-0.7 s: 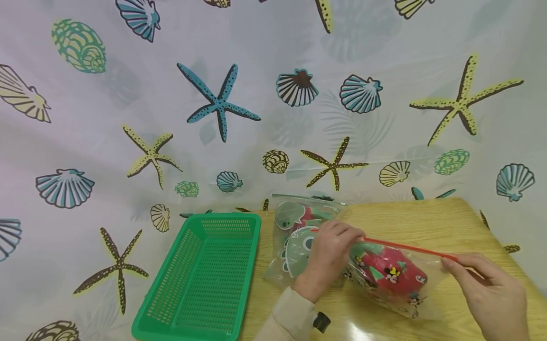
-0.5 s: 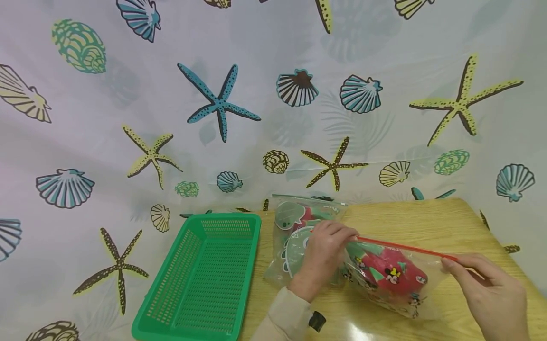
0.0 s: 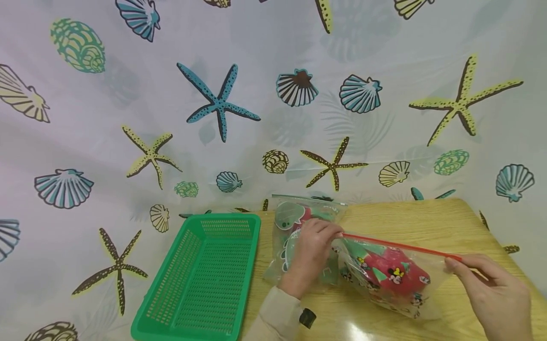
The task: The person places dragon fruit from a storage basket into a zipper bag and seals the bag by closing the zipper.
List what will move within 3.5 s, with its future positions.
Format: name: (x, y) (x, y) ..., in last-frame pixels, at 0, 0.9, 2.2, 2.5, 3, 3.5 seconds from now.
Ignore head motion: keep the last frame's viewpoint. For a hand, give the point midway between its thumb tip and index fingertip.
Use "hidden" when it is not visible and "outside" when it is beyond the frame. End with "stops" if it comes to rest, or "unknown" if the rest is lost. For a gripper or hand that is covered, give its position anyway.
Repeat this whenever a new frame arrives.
red-zipper cartoon bag with dragon fruit: (394, 274) (394, 269) (395, 258) (388, 254) stops
left hand: (341, 228) (323, 225) (359, 243) (374, 255) (381, 263) (379, 273)
right hand: (441, 254) (443, 243) (411, 256) (409, 254) (414, 248) (415, 242)

